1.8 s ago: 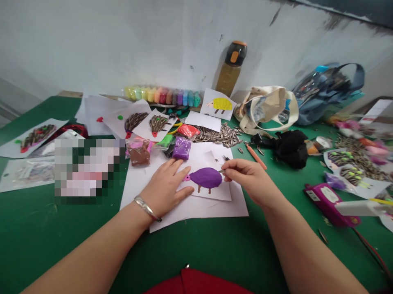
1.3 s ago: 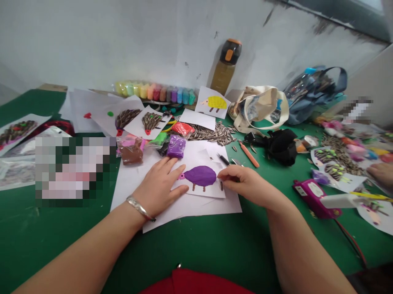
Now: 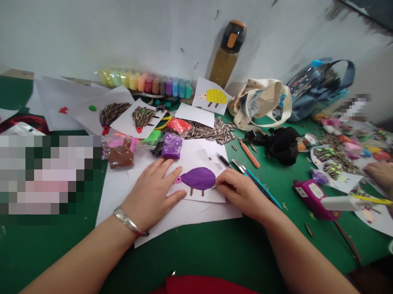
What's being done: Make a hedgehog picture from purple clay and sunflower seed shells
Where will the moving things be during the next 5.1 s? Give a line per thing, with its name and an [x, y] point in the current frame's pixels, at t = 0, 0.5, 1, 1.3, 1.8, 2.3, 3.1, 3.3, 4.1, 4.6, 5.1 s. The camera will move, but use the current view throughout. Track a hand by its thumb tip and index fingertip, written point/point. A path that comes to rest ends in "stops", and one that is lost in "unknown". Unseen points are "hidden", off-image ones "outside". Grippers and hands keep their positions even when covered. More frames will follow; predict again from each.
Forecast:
striped sunflower seed shell: [214, 187] [214, 186] [217, 173] [212, 173] [183, 176] [182, 177] [181, 178] [181, 178] [184, 176] stops
striped sunflower seed shell: hidden hidden hidden hidden hidden hidden hidden hidden hidden [207, 159] [194, 168]
right hand: [218, 184]/[216, 189] [220, 184]/[217, 188] [223, 175]/[220, 177] [217, 173]/[213, 174] [189, 175]/[183, 179] [187, 175]/[184, 179] [187, 176]/[185, 183] [186, 176]/[186, 184] [198, 166]/[191, 168] [210, 158]/[206, 163] [202, 167]/[196, 170]

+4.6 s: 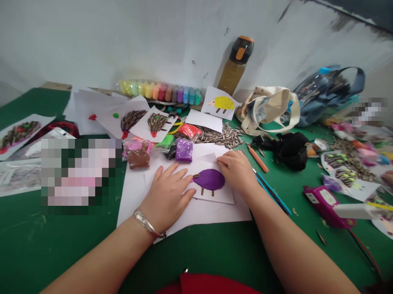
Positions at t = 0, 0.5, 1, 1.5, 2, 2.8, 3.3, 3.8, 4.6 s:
striped sunflower seed shell: [217, 162] [205, 170] [194, 177] [194, 178] [193, 178] [196, 176] stops
right hand: [220, 161]/[215, 165] [213, 169]/[207, 171] [202, 178]/[196, 183] [201, 179]/[194, 183] [199, 179]/[193, 184] [201, 178]/[201, 186] [202, 176]/[196, 180] [206, 172]/[200, 175] [245, 154]/[238, 154]

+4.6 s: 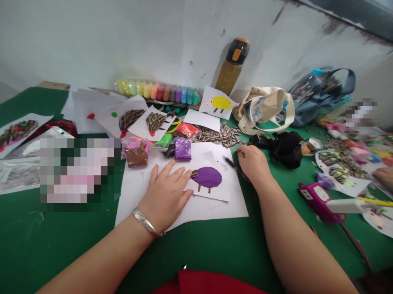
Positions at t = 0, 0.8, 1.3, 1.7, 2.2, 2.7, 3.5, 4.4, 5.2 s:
striped sunflower seed shell: [237, 151] [203, 167] [197, 171] [196, 172] [196, 172] [197, 172] [196, 171] hidden hidden
striped sunflower seed shell: hidden hidden hidden hidden hidden hidden [218, 138] [199, 174] [197, 176]
right hand: [242, 152]/[235, 153] [208, 166]/[202, 165] [203, 169]/[198, 170] [201, 169]/[197, 172] [201, 170]/[197, 172] [202, 170]/[200, 175] [220, 138]/[216, 142] [206, 175]/[200, 176] [201, 176]/[198, 179]

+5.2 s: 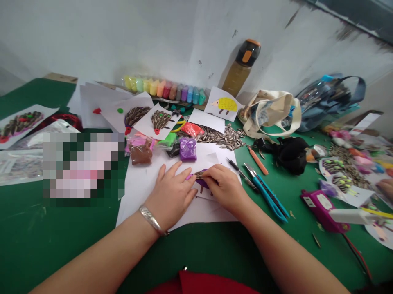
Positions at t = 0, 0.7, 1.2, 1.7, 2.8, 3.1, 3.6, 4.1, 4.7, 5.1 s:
striped sunflower seed shell: hidden hidden hidden [229, 145] [200, 180] stops
right hand: [205, 177]/[201, 180] [208, 178]/[206, 182] [207, 176]/[204, 180] [234, 148]/[229, 151] [205, 180]/[200, 183] [203, 181]/[199, 186] [204, 181]/[199, 188] [203, 181]/[199, 188] [205, 181]/[203, 186] [209, 178]/[206, 182]

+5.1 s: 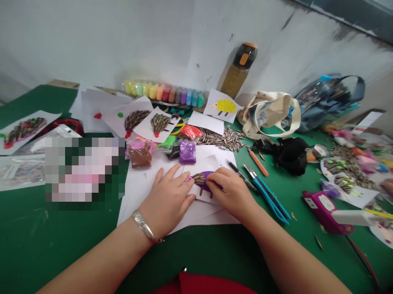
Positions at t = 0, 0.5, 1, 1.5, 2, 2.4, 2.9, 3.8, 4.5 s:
white card with purple clay hedgehog: [204, 181] [203, 183] [202, 183] [210, 183] [212, 183] [211, 182] [212, 184] [203, 196] [199, 193]
large white backing sheet: [200, 209] [200, 209] [199, 209] [199, 209] [199, 209] [199, 207] [198, 208] [192, 213] [197, 217]
bag of purple clay: [187, 152] [187, 152] [187, 152] [187, 152] [187, 152] [187, 152] [187, 152] [191, 159] [191, 156]
left hand: [192, 193]/[195, 183] [190, 192]/[194, 183] [189, 190]/[194, 184] [190, 188]/[193, 176] [188, 187]/[191, 173] [189, 190]/[191, 174] [188, 184]/[187, 173] [182, 169]/[179, 155] [182, 172]/[190, 169]
right hand: [209, 180]/[205, 184] [203, 185]/[198, 181] [202, 185]/[196, 183] [215, 176]/[210, 171] [228, 173]/[223, 169] [228, 169]/[218, 165] [225, 166]/[215, 166] [215, 172]/[206, 171] [216, 171]/[210, 171]

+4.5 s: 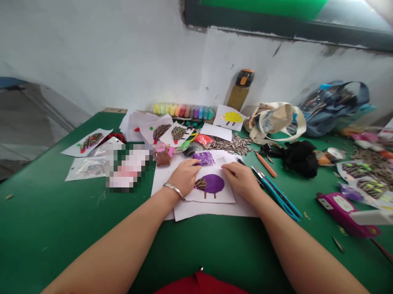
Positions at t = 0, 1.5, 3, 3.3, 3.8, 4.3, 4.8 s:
striped sunflower seed shell: [222, 169] [220, 172] [205, 178] [204, 178] [204, 178] [206, 177] hidden
right hand: [226, 170]/[220, 170] [224, 170]/[219, 170] [209, 176]/[205, 178] [208, 176]/[204, 181] [211, 175]/[204, 177] [228, 164]/[221, 163] [237, 152]/[235, 155]

